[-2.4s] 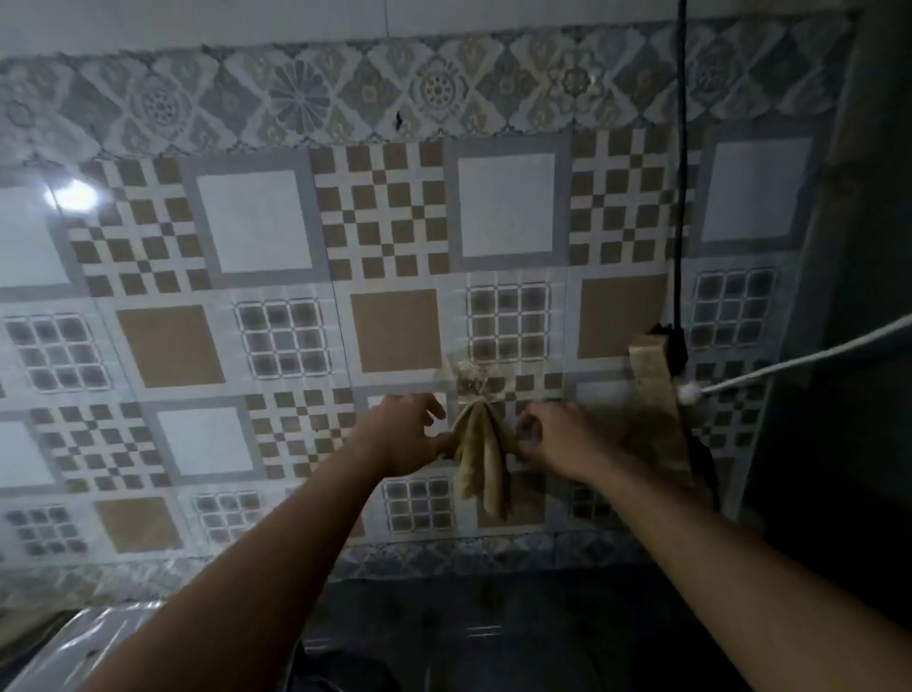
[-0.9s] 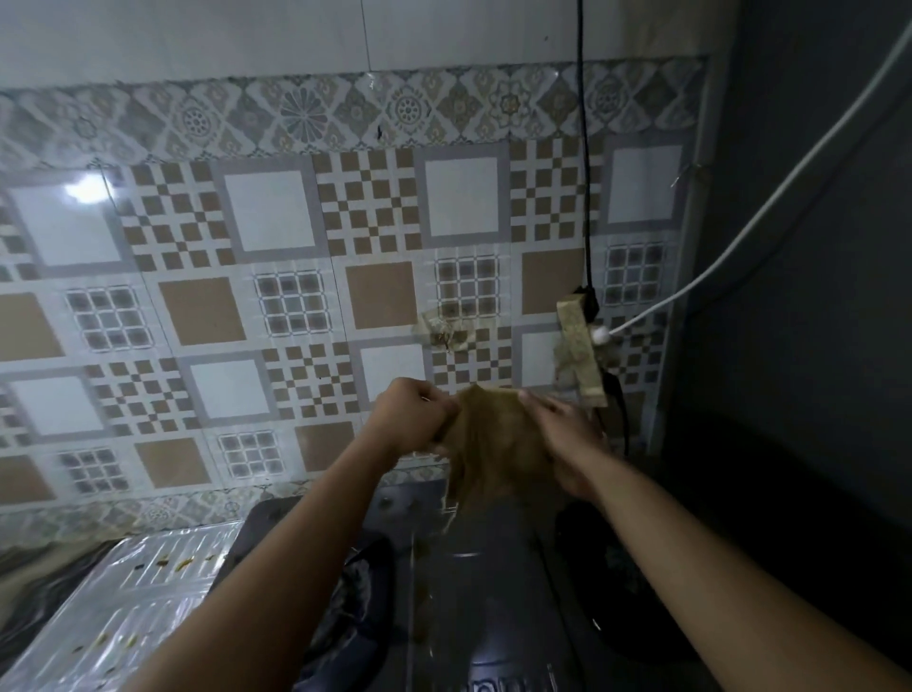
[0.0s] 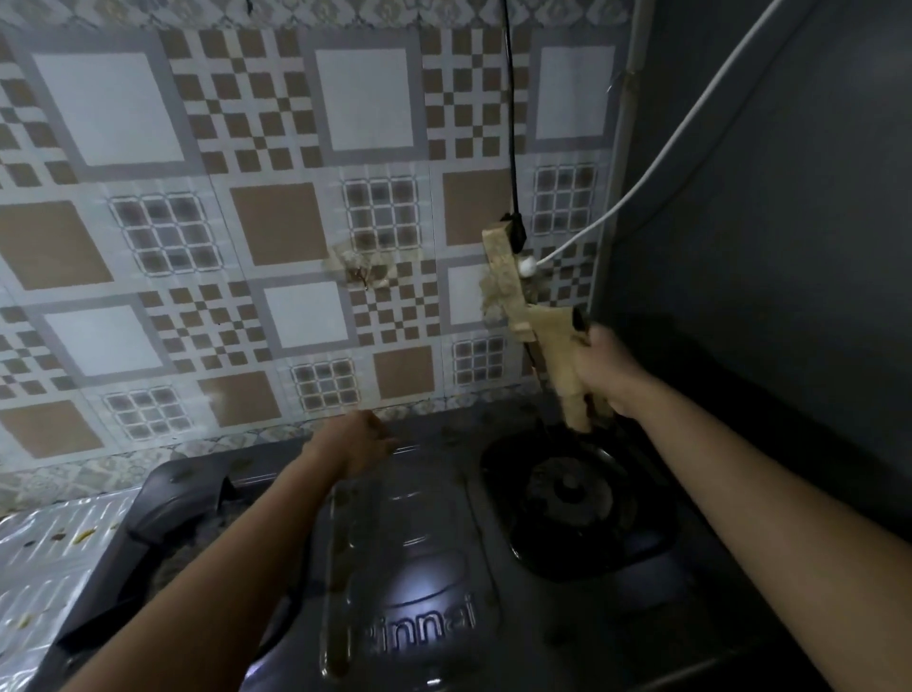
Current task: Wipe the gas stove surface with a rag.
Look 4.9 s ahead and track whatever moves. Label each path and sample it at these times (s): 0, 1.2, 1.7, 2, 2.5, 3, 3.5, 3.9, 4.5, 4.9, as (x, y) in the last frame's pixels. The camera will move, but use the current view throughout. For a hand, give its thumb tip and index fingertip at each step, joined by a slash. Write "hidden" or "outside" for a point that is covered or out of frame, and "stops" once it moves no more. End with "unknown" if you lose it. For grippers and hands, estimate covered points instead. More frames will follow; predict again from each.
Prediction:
tan cloth rag: (564, 360) (489, 423) (450, 434) (429, 457) (446, 452) (456, 507) (486, 593) (539, 628) (686, 590) (694, 556)
left hand: (398, 437)/(385, 430) (394, 470)/(336, 423) (395, 469)/(337, 424) (395, 471)/(338, 424) (392, 469)/(338, 426) (394, 471)/(345, 433) (413, 531)/(399, 515) (454, 577)/(437, 525) stops
right hand: (559, 341)/(554, 338) (471, 406)/(492, 391) (456, 452)/(428, 419) (433, 457)/(411, 445) (409, 476)/(426, 433) (417, 535)/(435, 480) (449, 641)/(461, 557) outside/(509, 602) (674, 634)/(646, 564) (671, 569)/(680, 526)

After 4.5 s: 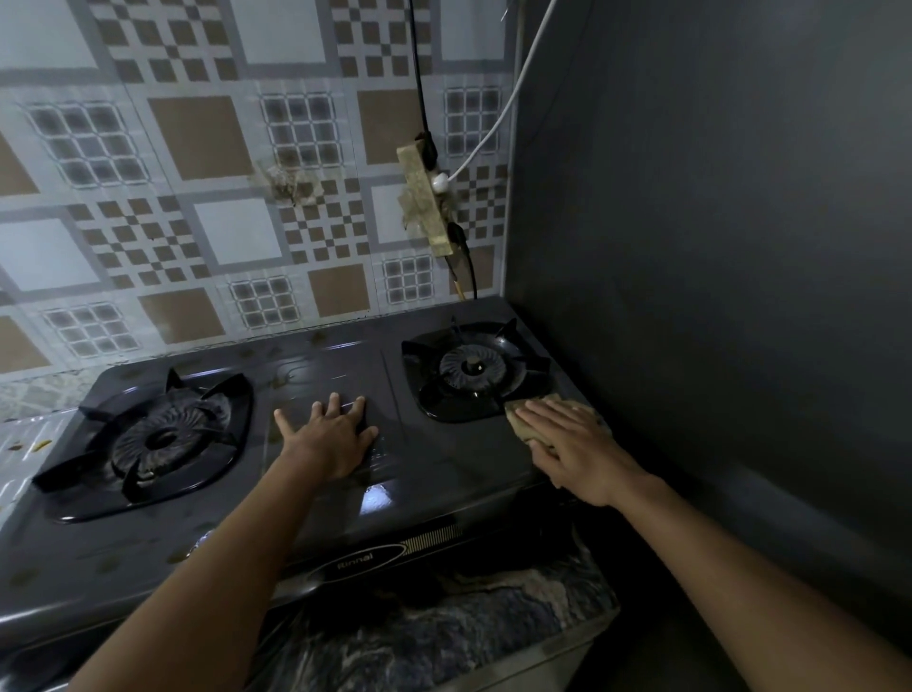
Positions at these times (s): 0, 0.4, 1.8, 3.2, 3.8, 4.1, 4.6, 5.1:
tan cloth rag: (549, 421) (563, 404) (231, 514) (237, 513) (291, 481) (292, 460) (297, 400) (297, 372)
left hand: (376, 425)/(362, 390) (376, 426)/(362, 392) outside (13, 558)/(7, 511) (17, 556)/(19, 506) (13, 538)/(20, 496) (39, 470)/(55, 439) (68, 438)/(77, 411)
right hand: (529, 441)/(523, 408) (540, 409)/(554, 384) (174, 551)/(204, 494) (195, 540)/(226, 482) (261, 493)/(274, 446) (260, 471)/(272, 431) (268, 406)/(278, 378) (269, 374)/(277, 352)

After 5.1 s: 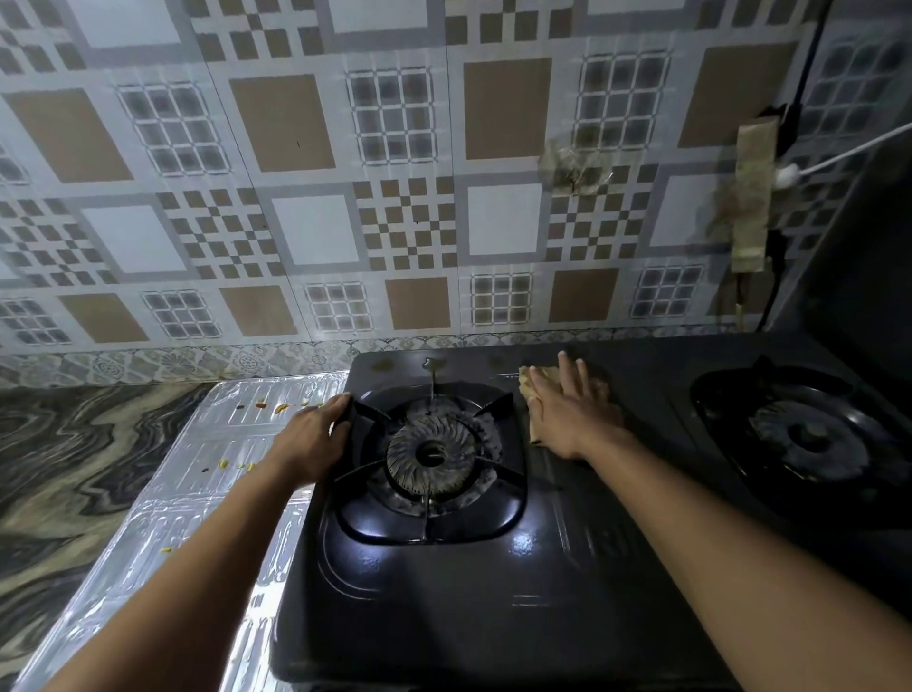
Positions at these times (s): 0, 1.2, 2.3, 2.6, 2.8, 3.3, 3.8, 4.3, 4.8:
tan cloth rag: (559, 397) (573, 362) (472, 364) (452, 364) (451, 365) (399, 371) (386, 367) (373, 370) (395, 374)
left hand: (340, 430)/(343, 399) (351, 420)/(347, 387) stops
right hand: (532, 395)/(532, 367) (554, 355)/(554, 331) (454, 367)/(443, 341) (438, 368)/(424, 344) (437, 368)/(422, 343) (379, 372)/(373, 343) (380, 376)/(365, 346) (371, 377)/(349, 361) (370, 349)/(353, 350)

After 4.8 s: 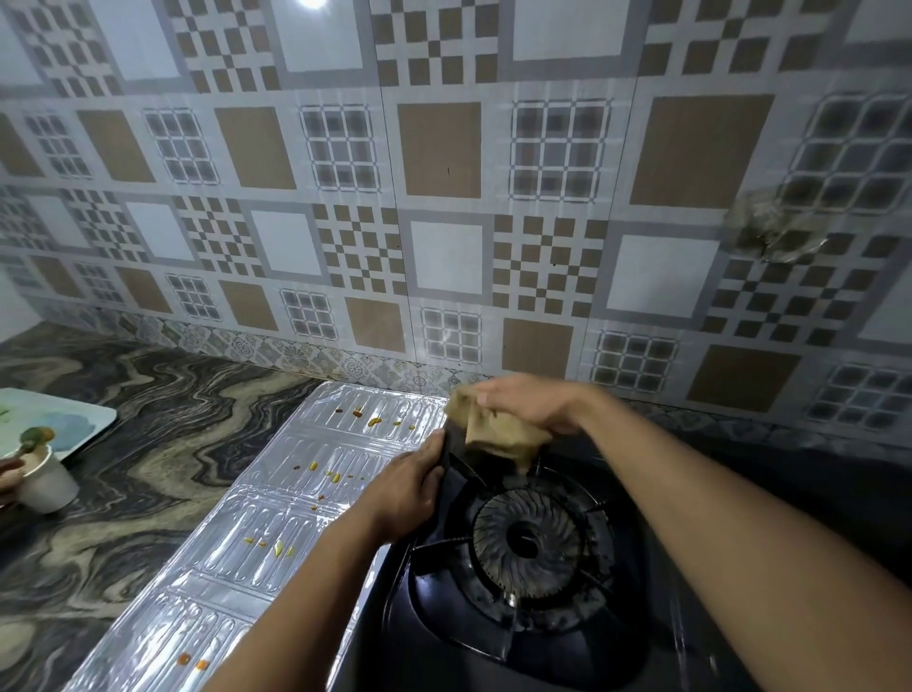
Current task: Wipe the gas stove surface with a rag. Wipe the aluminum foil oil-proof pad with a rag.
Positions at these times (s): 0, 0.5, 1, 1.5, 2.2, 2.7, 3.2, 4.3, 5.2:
tan cloth rag: (497, 429) (453, 433) (313, 493) (320, 447) (365, 389) (348, 393) (341, 403) (400, 412) (435, 421)
left hand: (438, 468)/(443, 425) (405, 492)/(395, 435) (238, 550)/(242, 485) (247, 486)/(254, 459) (303, 435)/(308, 410) stops
right hand: (477, 398)/(458, 392) (453, 382)/(438, 409) (344, 450)/(307, 463) (339, 412)/(318, 425) (375, 370)/(364, 376) (336, 350)/(342, 365) (311, 407)/(320, 382) (380, 416)/(391, 393) (428, 434)/(443, 409)

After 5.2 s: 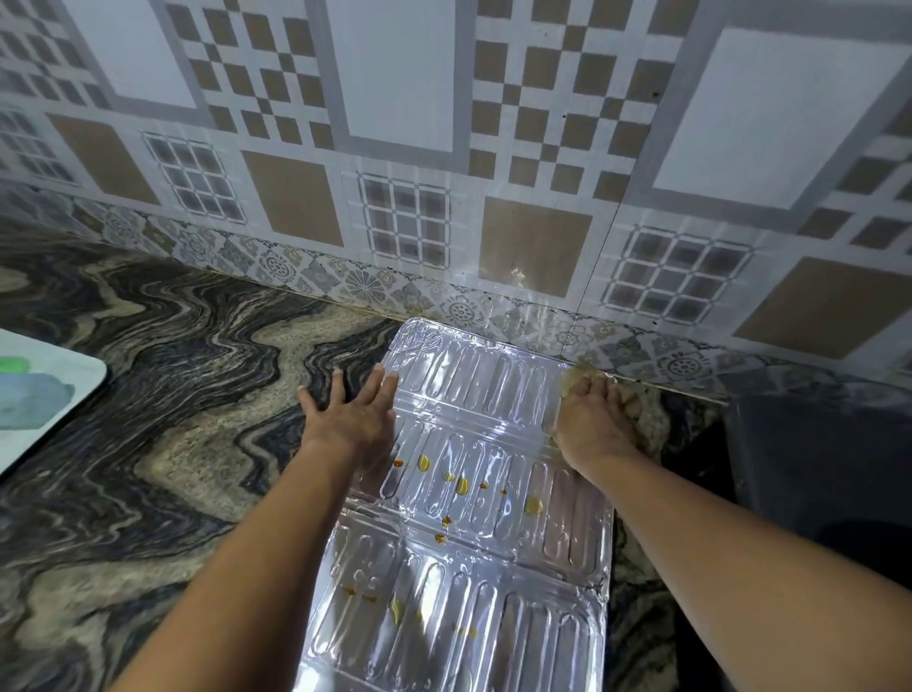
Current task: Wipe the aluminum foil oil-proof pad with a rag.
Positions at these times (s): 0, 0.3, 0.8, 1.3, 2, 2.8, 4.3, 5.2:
tan cloth rag: (587, 397) (589, 408) (539, 396) (430, 403) (394, 438) (416, 450) (582, 505) (535, 512)
left hand: (391, 406)/(394, 367) (392, 407)/(393, 368) (361, 451)/(363, 403) (329, 544)/(333, 469) (340, 528)/(333, 466) (338, 523)/(332, 463) (343, 524)/(334, 466) (329, 520)/(319, 467)
right hand: (580, 417)/(594, 378) (576, 421)/(573, 407) (556, 351)/(534, 365) (398, 331)/(403, 310) (345, 459)/(361, 405) (374, 456)/(378, 404) (547, 525)/(551, 458) (528, 445)/(503, 480)

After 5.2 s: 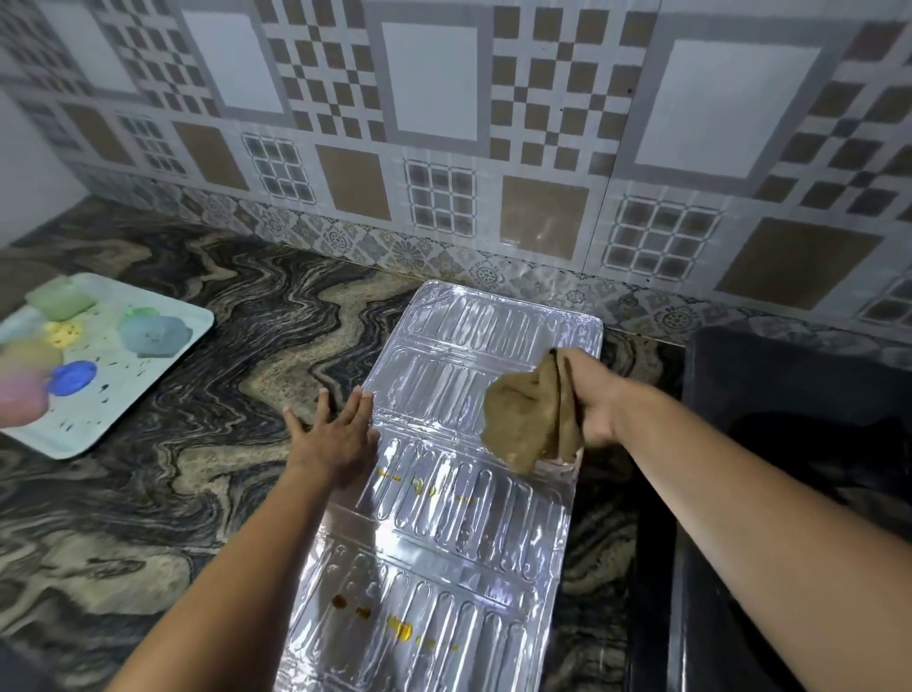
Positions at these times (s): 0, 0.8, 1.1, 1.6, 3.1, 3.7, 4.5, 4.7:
tan cloth rag: (532, 415) (440, 460) (362, 446) (374, 464) (493, 490) (541, 501) (552, 462) (535, 482)
left hand: (379, 425)/(371, 390) (333, 516)/(330, 465) stops
right hand: (528, 367)/(508, 391) (449, 428)/(434, 443) (343, 419)/(352, 414) (328, 471)/(348, 420) (461, 485)/(473, 438) (508, 512)/(537, 453) (539, 429)/(528, 449) (495, 411)/(483, 472)

